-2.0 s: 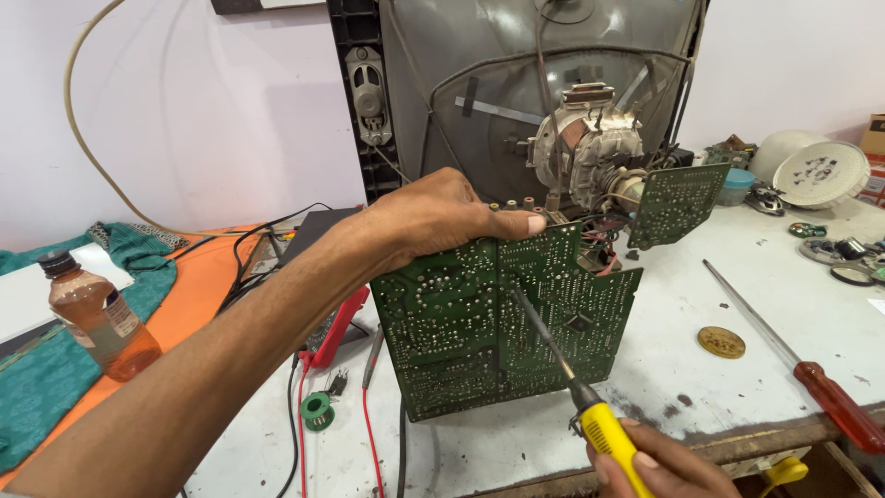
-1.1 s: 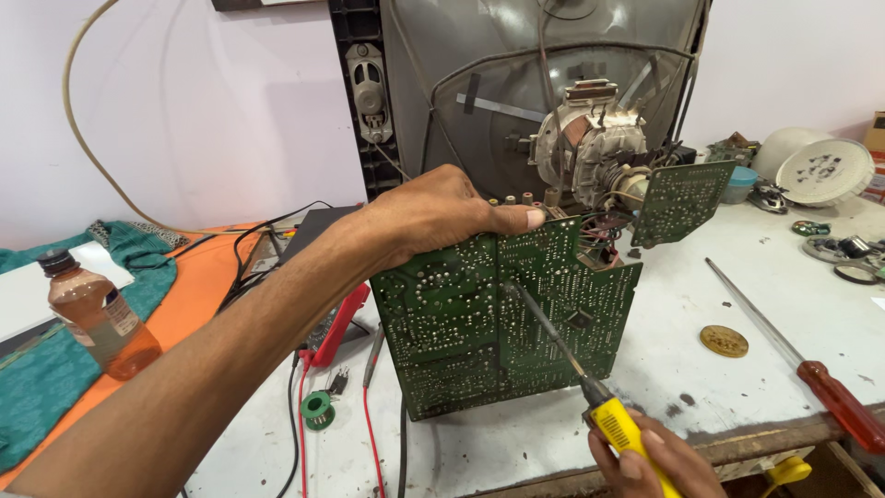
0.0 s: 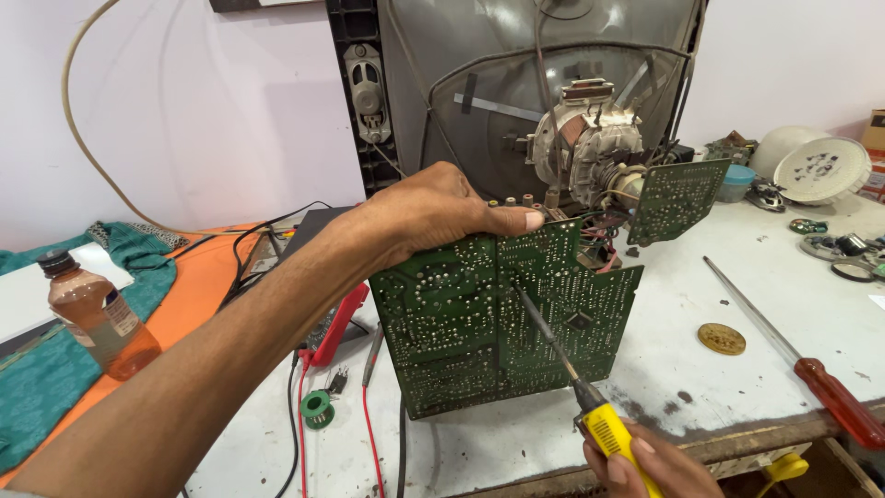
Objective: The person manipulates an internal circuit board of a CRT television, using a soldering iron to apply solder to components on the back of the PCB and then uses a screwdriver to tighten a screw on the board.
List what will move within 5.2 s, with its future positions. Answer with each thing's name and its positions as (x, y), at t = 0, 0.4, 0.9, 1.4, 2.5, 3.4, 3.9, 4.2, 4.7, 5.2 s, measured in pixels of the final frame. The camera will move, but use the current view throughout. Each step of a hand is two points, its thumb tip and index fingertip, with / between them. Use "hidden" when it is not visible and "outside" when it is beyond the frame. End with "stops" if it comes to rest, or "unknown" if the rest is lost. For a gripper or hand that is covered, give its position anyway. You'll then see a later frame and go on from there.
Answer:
yellow-handled soldering iron: (589, 398) (590, 399) (594, 397) (607, 389) (600, 392) (609, 381) (606, 386) (610, 387) (608, 387) (611, 396)
left hand: (532, 232)/(479, 257) (536, 229)/(474, 256) (536, 229)/(456, 241) (536, 229)/(460, 248) (534, 228)/(454, 243) (533, 226)/(453, 242) (537, 228)/(455, 244) (535, 230)/(452, 243) (533, 231)/(466, 258) (537, 227)/(461, 250)
right hand: (636, 435)/(619, 431) (642, 440)/(622, 428) (649, 435)/(645, 410) (654, 418)/(620, 412) (659, 435)/(629, 424) (656, 432)/(649, 399) (652, 435)/(633, 413) (664, 431)/(638, 418) (667, 442)/(645, 409) (669, 429)/(641, 423)

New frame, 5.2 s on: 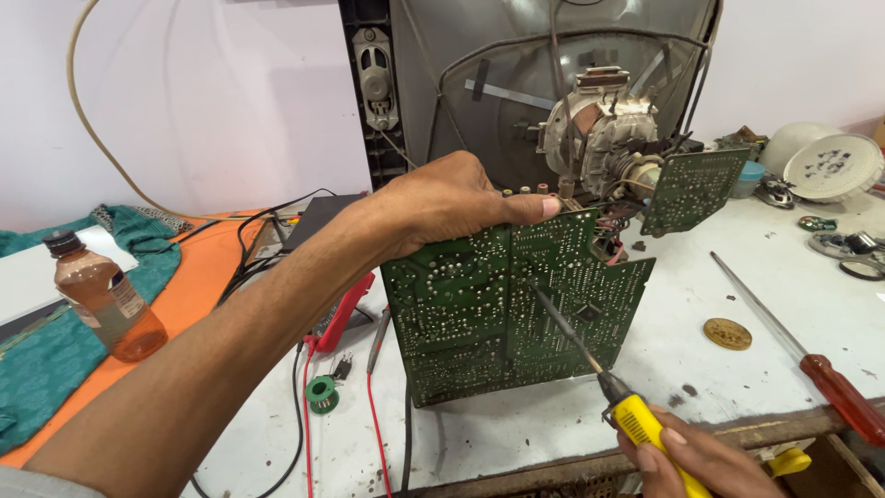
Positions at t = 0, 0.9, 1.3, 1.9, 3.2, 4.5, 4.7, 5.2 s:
yellow-handled soldering iron: (615, 390) (609, 394) (594, 398) (600, 398) (594, 401) (605, 392) (600, 397) (602, 405)
left hand: (550, 218)/(471, 239) (549, 219)/(469, 240) (550, 219)/(471, 234) (550, 221)/(472, 237) (552, 219)/(470, 235) (553, 221)/(470, 233) (555, 220)/(474, 240) (559, 208)/(491, 238)
right hand: (673, 424)/(645, 417) (666, 438)/(638, 421) (645, 452)/(628, 430) (653, 445)/(633, 423) (645, 451)/(630, 426) (642, 443)/(616, 412) (655, 441)/(628, 423) (652, 451)/(632, 425)

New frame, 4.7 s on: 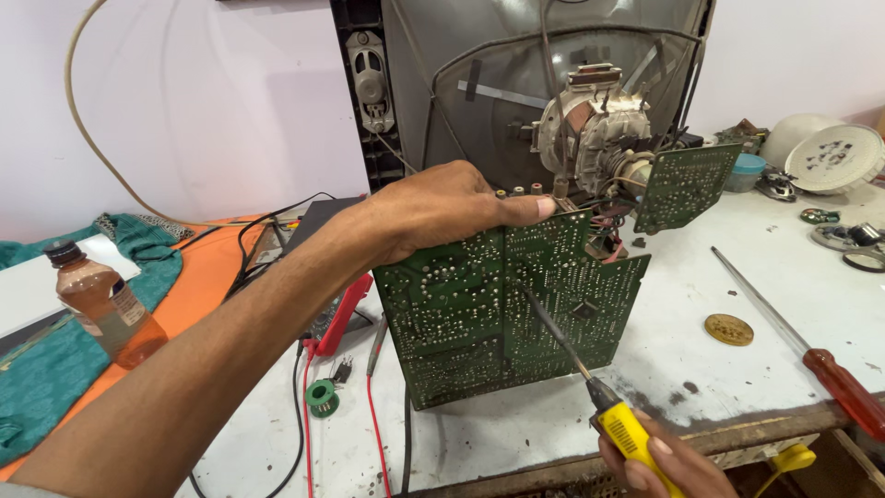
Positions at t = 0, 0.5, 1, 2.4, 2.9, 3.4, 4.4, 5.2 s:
left hand: (549, 219)/(469, 241) (554, 207)/(486, 239) (551, 203)/(485, 259) (550, 205)/(471, 253) (543, 232)/(463, 251) (509, 269)/(468, 258) (503, 271)/(464, 253) (502, 272)/(472, 254)
right hand: (659, 440)/(631, 422) (656, 449)/(635, 424) (618, 460)/(632, 435) (615, 450)/(628, 430) (640, 436)/(631, 408) (638, 434)/(633, 411) (638, 431)/(616, 418) (638, 442)/(618, 423)

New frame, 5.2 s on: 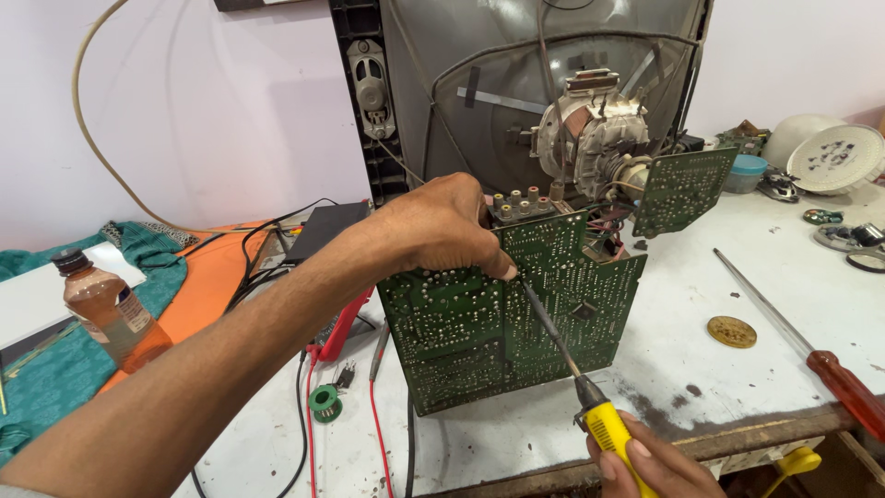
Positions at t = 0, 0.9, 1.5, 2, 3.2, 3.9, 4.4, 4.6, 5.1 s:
yellow-handled soldering iron: (592, 396) (595, 397) (595, 393) (598, 394) (584, 406) (583, 406) (592, 404) (597, 402) (574, 410)
right hand: (642, 445)/(622, 425) (620, 452)/(634, 429) (635, 452)/(631, 418) (652, 438)/(630, 421) (628, 468)/(619, 436) (628, 464)/(606, 432) (630, 445)/(620, 423) (644, 448)/(636, 429) (609, 465)/(597, 433)

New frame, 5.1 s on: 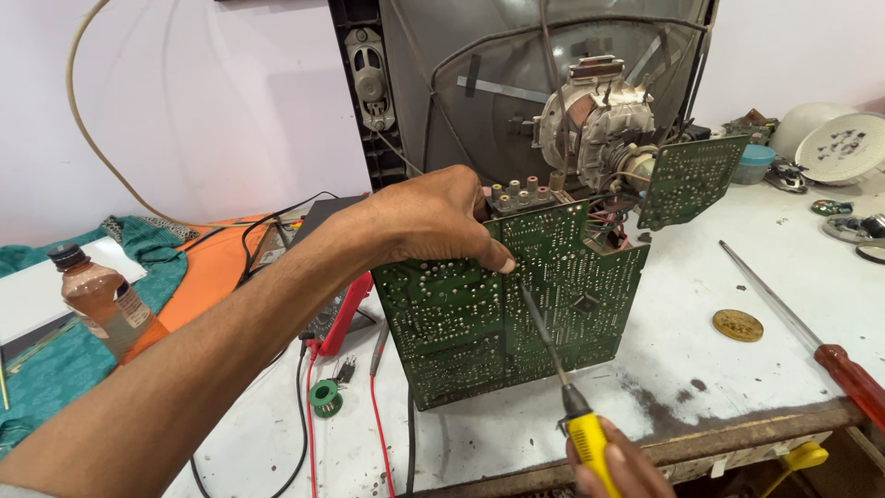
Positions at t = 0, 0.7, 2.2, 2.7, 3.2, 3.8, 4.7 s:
yellow-handled soldering iron: (575, 403) (582, 401) (601, 391) (589, 396) (589, 389) (586, 386) (586, 382)
right hand: (611, 457)/(599, 426) (617, 451)/(604, 423) (663, 439)/(638, 416) (635, 439)/(619, 420) (639, 424)/(609, 414) (610, 442)/(617, 419) (639, 421)/(612, 404)

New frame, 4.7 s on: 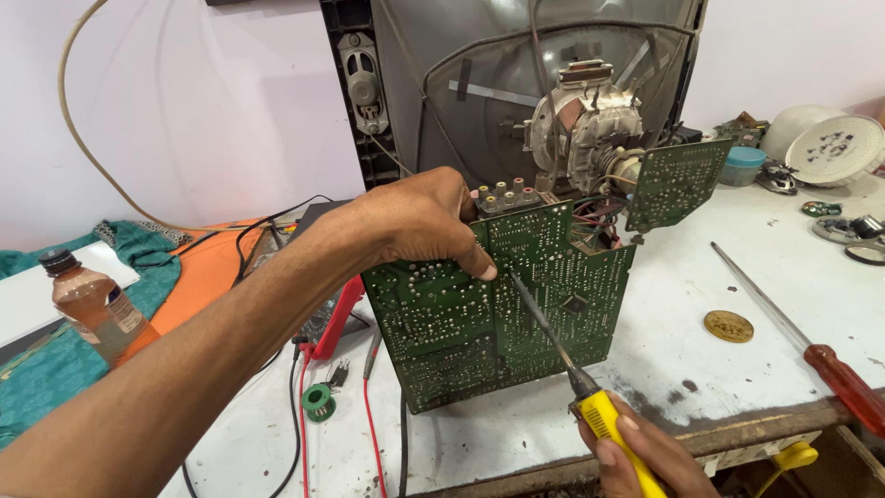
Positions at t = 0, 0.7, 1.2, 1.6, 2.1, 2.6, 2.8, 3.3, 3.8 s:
yellow-handled soldering iron: (584, 385) (590, 390) (585, 394) (578, 395) (552, 396) (545, 395) (540, 396) (566, 389) (551, 396)
right hand: (636, 423)/(609, 407) (627, 440)/(624, 411) (633, 437)/(610, 416) (620, 432)/(592, 416) (582, 468)/(573, 433) (546, 454)/(576, 437) (534, 449)/(574, 434) (613, 433)/(586, 417) (587, 437)/(538, 434)

